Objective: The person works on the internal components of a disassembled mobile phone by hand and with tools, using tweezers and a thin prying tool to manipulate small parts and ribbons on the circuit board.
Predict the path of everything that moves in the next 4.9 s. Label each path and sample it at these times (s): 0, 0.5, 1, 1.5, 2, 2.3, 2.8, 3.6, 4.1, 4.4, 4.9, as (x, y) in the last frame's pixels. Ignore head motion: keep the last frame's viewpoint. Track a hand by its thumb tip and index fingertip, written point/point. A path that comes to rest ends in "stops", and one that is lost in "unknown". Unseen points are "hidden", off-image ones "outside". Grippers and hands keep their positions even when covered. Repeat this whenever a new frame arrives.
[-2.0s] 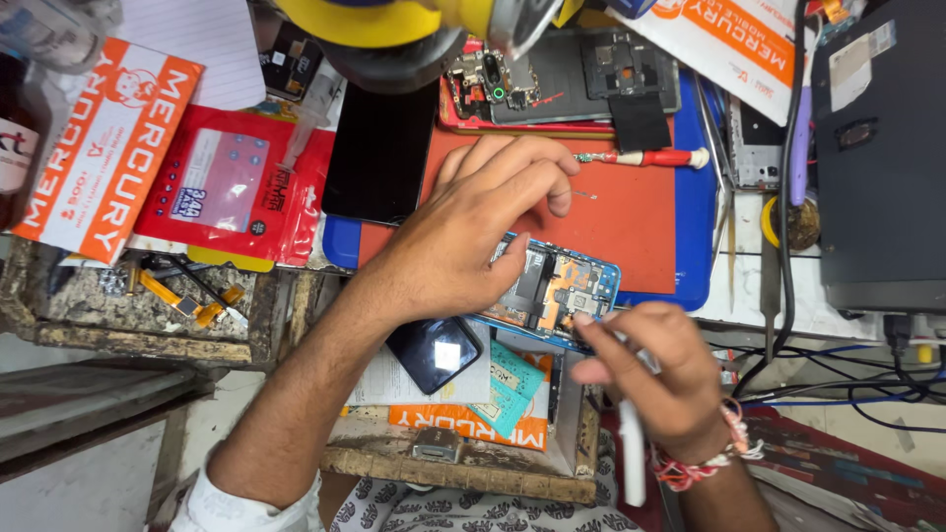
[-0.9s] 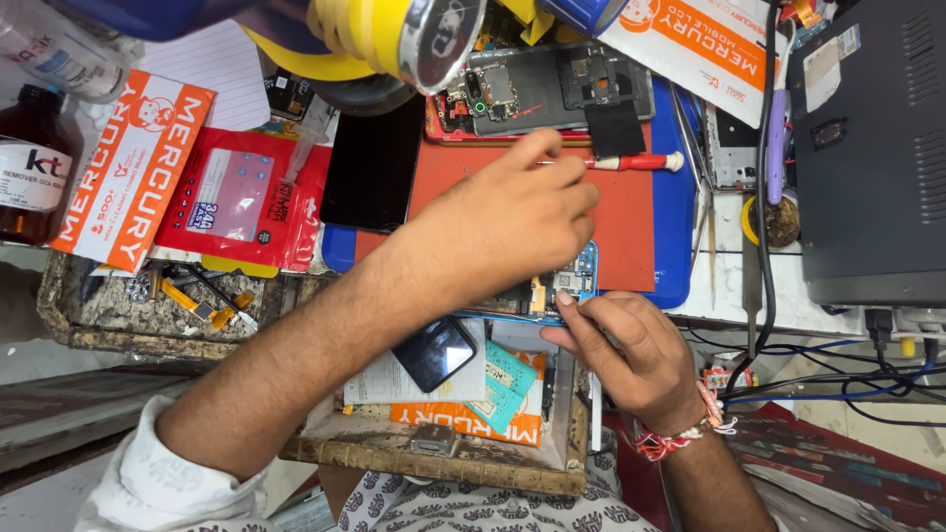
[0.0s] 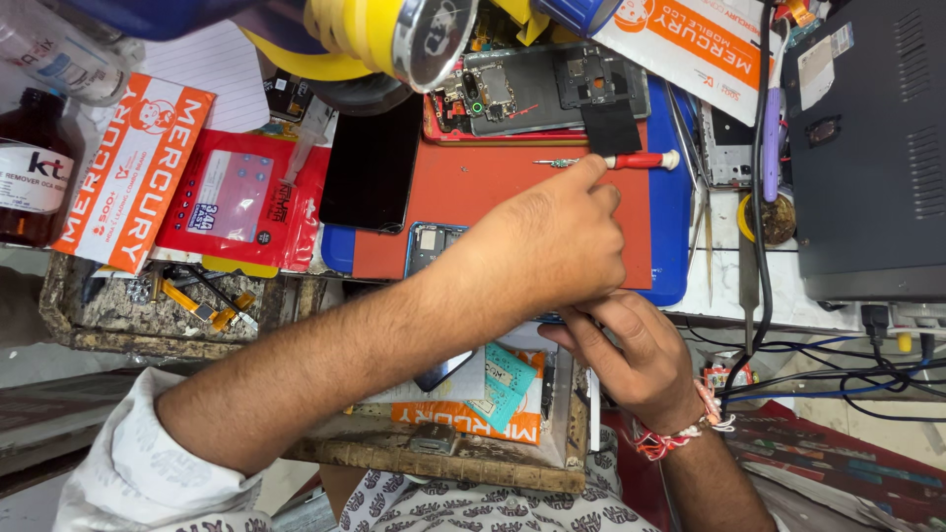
opened blue phone: (503, 275) (503, 275) (501, 277) (492, 282) (488, 285) (482, 292) (459, 302) (456, 296) (457, 297) (459, 301) (460, 307)
white-handled blade tool: (594, 399) (595, 400) (597, 401) (592, 407) (668, 414) (654, 402) (629, 377) (610, 391) (614, 382) (627, 350) (642, 354)
left hand: (582, 278)/(558, 268) (563, 247)/(563, 238) (480, 251)/(493, 232) (504, 315)/(516, 262) (502, 313)/(519, 265) (492, 320)/(509, 278) (478, 333)/(495, 301) (468, 328)/(495, 307) (466, 317)/(495, 303) (466, 318)/(492, 310) (469, 325)/(490, 307)
right hand: (548, 331)/(563, 303) (549, 329)/(562, 298) (548, 332)/(560, 298) (545, 336)/(553, 302) (647, 382)/(635, 312) (624, 364)/(639, 328) (579, 330)/(584, 318) (550, 357)/(534, 328) (560, 329)/(546, 323) (576, 323)/(581, 300) (599, 331)/(610, 305)

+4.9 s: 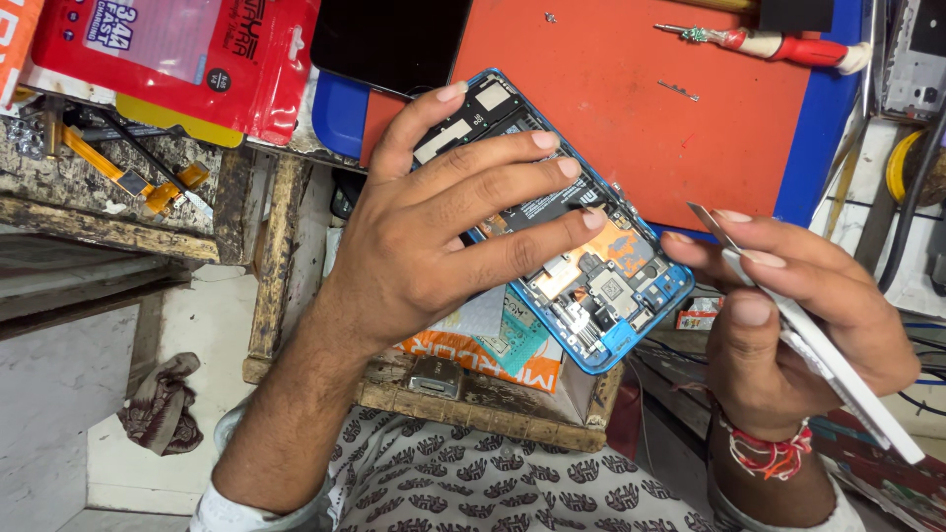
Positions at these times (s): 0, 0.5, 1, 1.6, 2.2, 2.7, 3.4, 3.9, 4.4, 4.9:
white-handled blade tool: (810, 337) (818, 347) (761, 345) (766, 346) (763, 352) (759, 348) (744, 367) stops
left hand: (551, 248)/(593, 230) (552, 251)/(592, 233) (575, 243)/(598, 227) (584, 249)/(605, 233) (574, 258)/(597, 239) stops
right hand: (751, 294)/(760, 255) (756, 301)/(771, 269) (687, 267)/(709, 256) (680, 290)/(666, 258) (678, 296)/(660, 267) (676, 290)/(660, 261) (662, 294)/(655, 267) stops

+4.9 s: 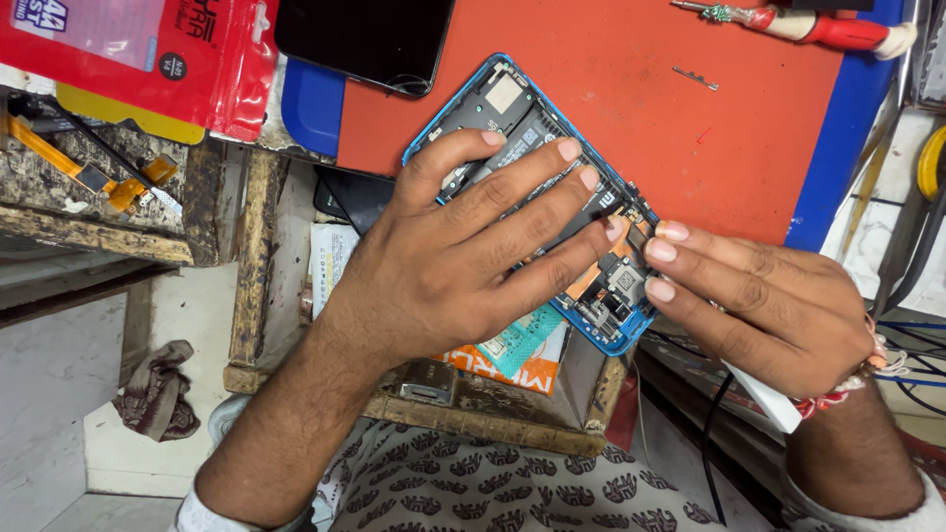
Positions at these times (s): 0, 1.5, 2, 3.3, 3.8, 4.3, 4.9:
white-handled blade tool: (743, 377) (736, 380) (738, 357) (738, 373) (733, 371) (724, 384) (730, 373)

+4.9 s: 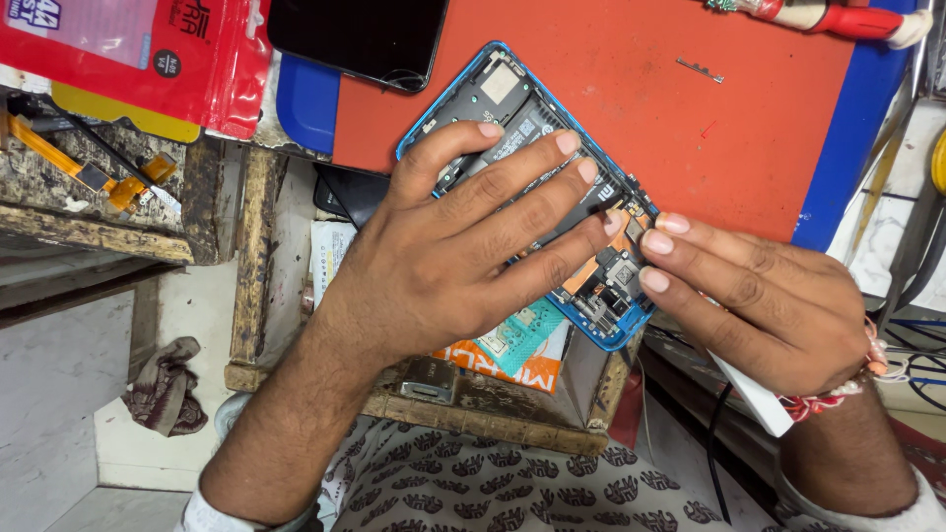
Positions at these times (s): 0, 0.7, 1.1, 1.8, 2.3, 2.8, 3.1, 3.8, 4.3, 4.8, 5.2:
opened blue phone: (541, 197) (539, 196) (539, 195) (537, 192) (539, 194) (552, 201) (563, 209) (578, 213) (588, 221) (586, 239) (587, 233)
white-handled blade tool: (733, 372) (715, 361) (712, 357) (725, 388) (718, 380) (806, 347) (904, 331) (753, 347) outside outside (932, 145)
left hand: (560, 256)/(594, 233) (559, 252)/(589, 233) (557, 253)/(594, 234) (556, 251)/(589, 236) (557, 253)/(589, 235) (576, 258)/(594, 219) (577, 249)/(608, 218) (600, 252)/(626, 208) (602, 250)/(636, 220) (593, 273)/(631, 236) (599, 265)/(635, 225)
right hand: (659, 283)/(649, 269) (652, 270)/(645, 258) (659, 271)/(656, 255) (660, 280)/(642, 250) (657, 274)/(643, 253) (743, 275)/(771, 240) (847, 270)/(869, 237) (733, 270)/(752, 244) outside outside (914, 224)/outside

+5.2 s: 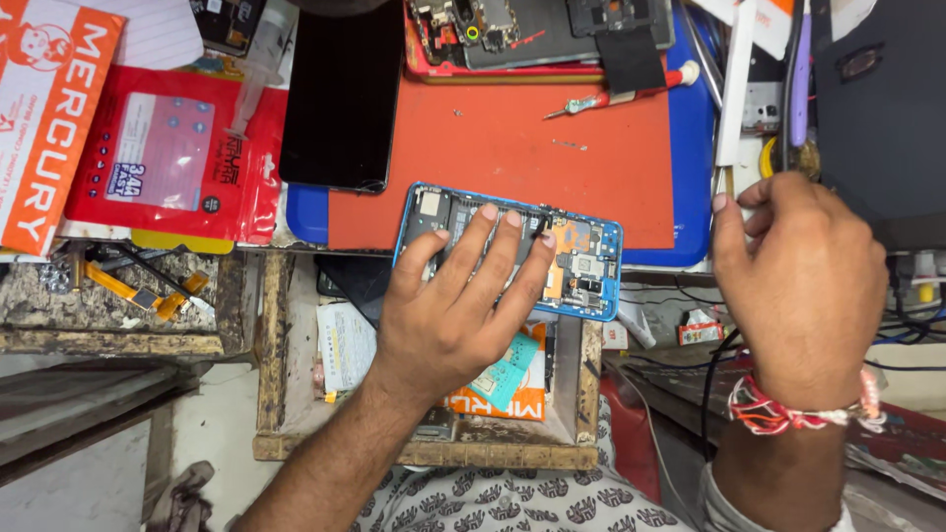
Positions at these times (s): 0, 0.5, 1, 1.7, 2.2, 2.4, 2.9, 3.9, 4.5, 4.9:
opened blue phone: (507, 253) (506, 245) (512, 239) (500, 240) (481, 234) stops
metal tweezers: (723, 189) (736, 189) (752, 206) (784, 276) (640, 303) (636, 300) (634, 297) (620, 292) stops
left hand: (521, 273)/(537, 241) (519, 260)/(531, 240) (522, 251)/(539, 229) (505, 253)/(526, 240) (493, 258)/(524, 245) (498, 262)/(527, 247) (495, 260)/(522, 249) (491, 259)/(517, 245) stops
right hand: (723, 203)/(751, 206) (747, 197)/(758, 207) (765, 220)/(772, 209) (731, 280)/(742, 278) (588, 267)/(596, 264) (585, 268)/(592, 272) (576, 267)/(586, 270) (571, 277)/(578, 267) stops

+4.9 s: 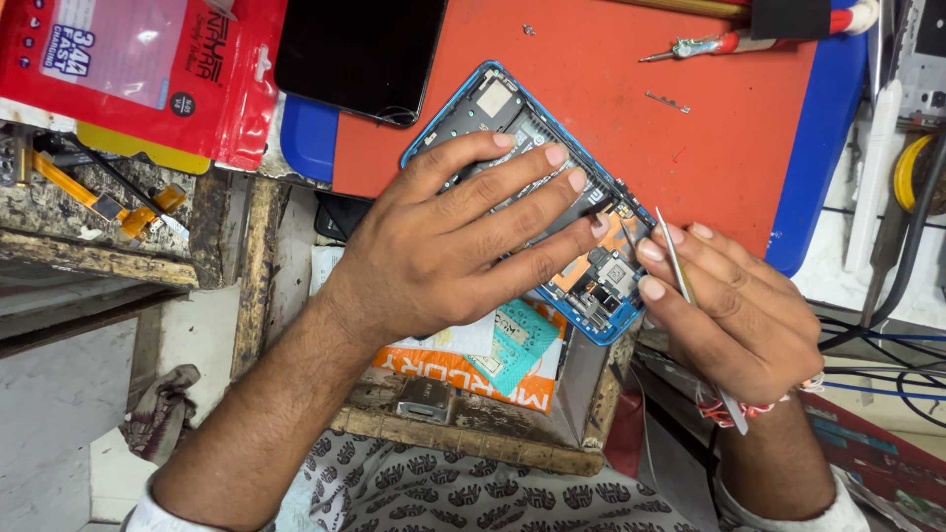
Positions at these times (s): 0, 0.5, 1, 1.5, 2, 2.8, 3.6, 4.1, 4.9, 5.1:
metal tweezers: (690, 307) (686, 306) (691, 308) (683, 309) (679, 307) (685, 310) (692, 312) (686, 312) (757, 321) (865, 325)
right hand: (640, 280)/(651, 275) (644, 278)/(650, 272) (644, 279)/(652, 276) (638, 279)/(647, 274) (637, 277)/(645, 273) (636, 283)/(647, 277) (648, 279)/(655, 282) (637, 284)/(650, 280) (701, 299)/(722, 274) (821, 321)/(857, 270)

